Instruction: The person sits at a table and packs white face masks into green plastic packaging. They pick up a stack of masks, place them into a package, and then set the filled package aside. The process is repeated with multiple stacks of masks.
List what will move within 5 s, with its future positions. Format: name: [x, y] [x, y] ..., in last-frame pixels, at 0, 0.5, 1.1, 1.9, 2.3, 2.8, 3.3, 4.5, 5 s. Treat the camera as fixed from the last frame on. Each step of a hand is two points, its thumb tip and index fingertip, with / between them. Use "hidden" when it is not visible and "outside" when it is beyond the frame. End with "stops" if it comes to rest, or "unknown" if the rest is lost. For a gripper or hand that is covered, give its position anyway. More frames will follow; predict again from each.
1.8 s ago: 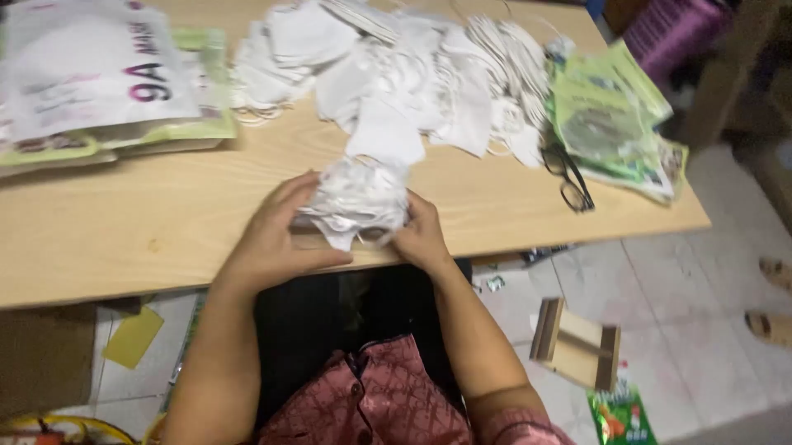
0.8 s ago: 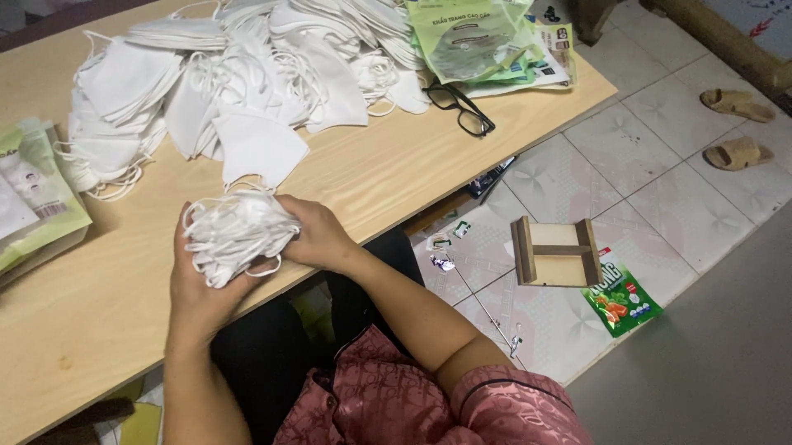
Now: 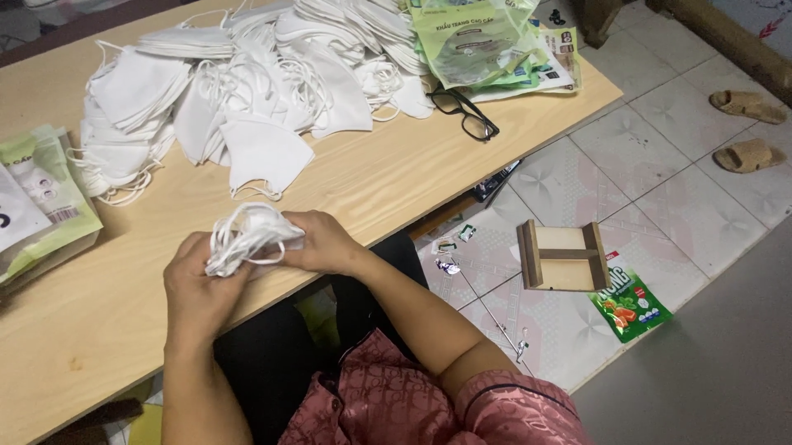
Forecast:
stack of white face masks: [251, 239] [229, 251] [242, 256] [249, 259] [251, 261] [250, 262] [249, 262] [253, 263] [258, 265]
left hand: [259, 261]/[241, 245] [251, 272]/[171, 217] [215, 258]/[210, 240] [217, 261]/[214, 243] [225, 260]/[219, 243] [222, 262]/[217, 245] [223, 262]/[218, 245] [226, 264]/[220, 246] [233, 262]/[224, 248]
right hand: [270, 260]/[278, 238] [277, 254]/[275, 229] [292, 239]/[283, 223] [295, 237]/[285, 219] [291, 232]/[281, 228] [292, 231]/[284, 219] [293, 236]/[284, 223] [295, 238]/[284, 214] [297, 225]/[287, 226]

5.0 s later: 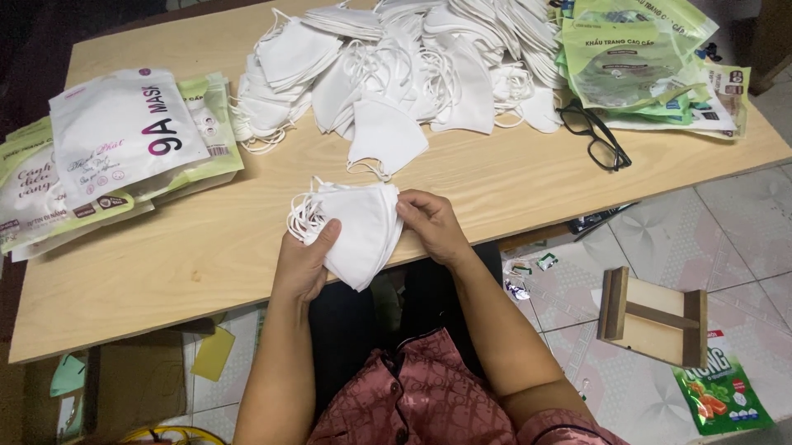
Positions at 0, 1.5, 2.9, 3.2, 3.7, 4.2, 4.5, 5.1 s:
stack of white face masks: [354, 231] [353, 229] [352, 230] [352, 229] [354, 230] [345, 217] [345, 204] [321, 210]
left hand: [335, 222]/[328, 208] [328, 221]/[326, 207] [329, 221]/[327, 207] [331, 221]/[326, 207] [334, 221]/[327, 208] [345, 240]/[283, 176] [339, 238]/[310, 202] [320, 240]/[300, 212]
right hand: [399, 203]/[389, 202] [387, 223]/[383, 198] [385, 230]/[384, 202] [384, 227]/[386, 180] [391, 219]/[388, 197] [377, 222]/[386, 184] [384, 221]/[387, 171] [595, 136]/[592, 130]

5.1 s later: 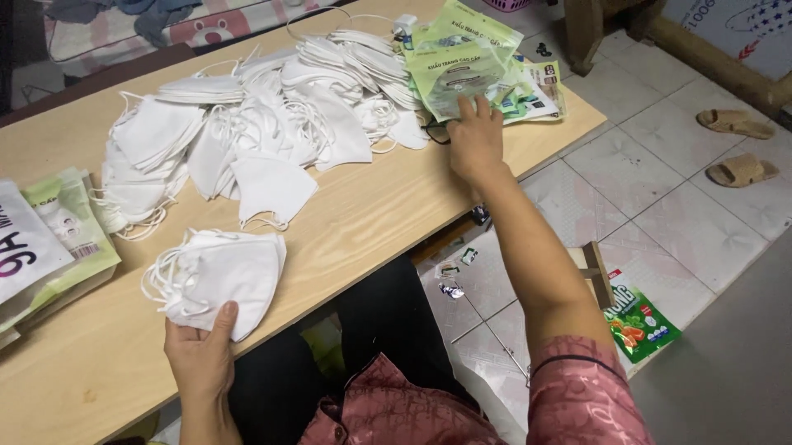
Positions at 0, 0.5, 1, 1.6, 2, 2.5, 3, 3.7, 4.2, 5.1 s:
stack of white face masks: [223, 281] [223, 282] [56, 345] [370, 193] [381, 189] [374, 197] [327, 224] [277, 279] [276, 291] [270, 377]
green plastic mask package: [460, 77] [405, 84] [257, 228] [251, 263] [219, 274] [212, 275] [208, 274] [201, 292] [213, 295] [279, 361]
left hand: [229, 312]/[200, 289] [229, 313]/[199, 290] [78, 389]/[29, 358] [281, 327]/[242, 299] [208, 362]/[206, 338] [290, 259]/[242, 227] [251, 280]/[239, 253] [228, 285]/[230, 279] [236, 291]/[236, 287] [215, 407]/[175, 358]
right hand: [461, 141]/[458, 137] [389, 127]/[390, 127] [190, 306]/[164, 248] [349, 199]/[383, 189] [374, 201]/[393, 178] [368, 213]/[380, 189] [335, 225]/[338, 209] [274, 283]/[275, 262] [261, 295]/[265, 289] [250, 342]/[237, 326]

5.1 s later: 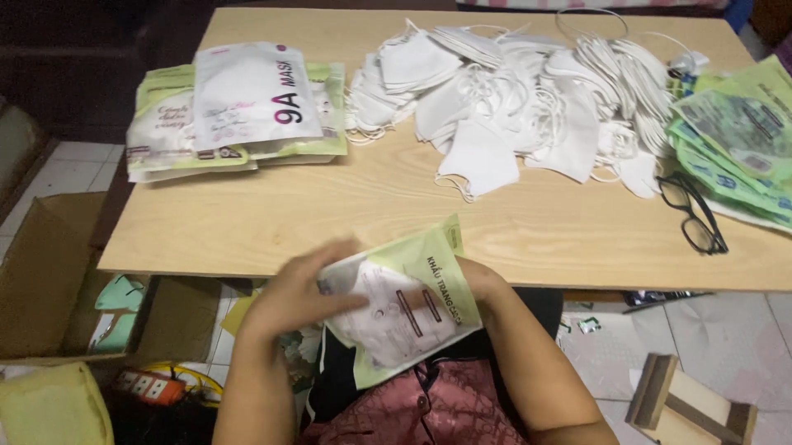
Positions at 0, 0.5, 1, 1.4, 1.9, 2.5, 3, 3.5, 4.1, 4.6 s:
stack of white face masks: [394, 311] [215, 161] [219, 106] [211, 115] [211, 115] hidden hidden hidden hidden hidden
green plastic mask package: [400, 303] [216, 143] [207, 104] [211, 113] stops
white face mask: [480, 157] [480, 157] [479, 157] [470, 167] [448, 171] [409, 147] hidden hidden hidden hidden
white face mask: hidden hidden hidden hidden hidden [451, 182] [447, 173] [447, 175] [436, 175] [440, 173]
small bunch of white face masks: [569, 138] [569, 138] [569, 138] [569, 138] [569, 138] [569, 138] [569, 138] [568, 139] [518, 181] [514, 186]
left hand: [366, 309]/[354, 251] [177, 179]/[169, 168] [184, 116]/[105, 71] [394, 120]/[386, 104] [440, 142]/[430, 130] [391, 122]/[388, 118] [412, 125]/[428, 129] [430, 149]/[439, 134] [419, 150]/[428, 139] [419, 146]/[429, 135]
right hand: [401, 275]/[394, 256] [477, 217]/[473, 204] [497, 171]/[514, 156] [489, 169]/[507, 155] [473, 155]/[477, 149] [461, 181]/[466, 168] [467, 160]/[465, 155] [572, 146]/[608, 124] [525, 176]/[531, 158] [545, 172]/[546, 162]

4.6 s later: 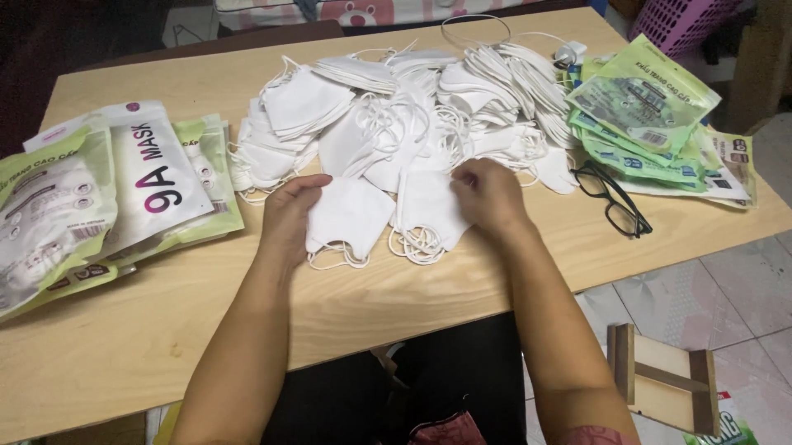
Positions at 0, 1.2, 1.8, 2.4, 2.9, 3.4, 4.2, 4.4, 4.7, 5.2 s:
small bunch of white face masks: [431, 213] [430, 216] [449, 228] [428, 219] [434, 242] [427, 221] [425, 189] [419, 210] hidden hidden
thin stack of white face masks: hidden [350, 217] [367, 229] [354, 211] [348, 220] [358, 211] [345, 210] [347, 216] [374, 235] [352, 229]
left hand: [319, 194]/[327, 179] [315, 195]/[329, 186] [358, 203]/[350, 190] [320, 192]/[325, 178] [333, 196]/[341, 185] [322, 189]/[323, 182] [309, 196]/[322, 185] [322, 189]/[328, 182] [348, 197]/[353, 197] [335, 188]/[345, 196]
right hand: [458, 190]/[456, 179] [448, 188]/[449, 180] [391, 195]/[393, 188] [433, 207]/[435, 193] [414, 184]/[421, 174] [426, 187]/[435, 178] [450, 153]/[455, 147] [429, 166]/[433, 161] [394, 193]/[395, 187] [410, 176]/[413, 171]

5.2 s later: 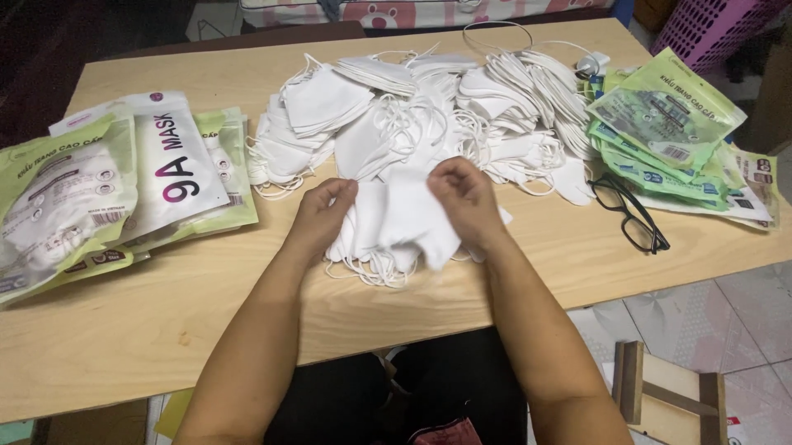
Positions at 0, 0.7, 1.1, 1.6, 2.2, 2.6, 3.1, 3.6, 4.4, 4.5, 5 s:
thin stack of white face masks: [369, 229] [372, 218] [363, 228] [367, 248] [369, 248] [372, 240] [382, 237] [386, 240] [386, 236] [384, 238] [383, 249]
white face mask: [500, 219] [463, 228] [433, 209] hidden hidden hidden hidden hidden hidden hidden hidden
small bunch of white face masks: [364, 145] [364, 145] [364, 145] [359, 151] [441, 152] [464, 188] [465, 178] [463, 191] [470, 183] stops
left hand: [354, 188]/[363, 196] [342, 192]/[337, 162] [345, 202]/[354, 193] [357, 218]/[351, 211] [357, 216]/[353, 185] [354, 212]/[355, 201] [367, 207]/[360, 202] [361, 211]/[359, 203] [375, 221]/[365, 200] [367, 217]/[357, 194] [366, 219]/[367, 218]
right hand: [429, 179]/[432, 174] [466, 217]/[472, 199] [440, 183]/[444, 175] [375, 183]/[349, 147] [465, 141]/[468, 129] [494, 174]/[504, 172] [426, 205]/[427, 201] [477, 205]/[488, 186] [424, 244]/[423, 233] [438, 243]/[430, 225] [409, 258]/[413, 226]

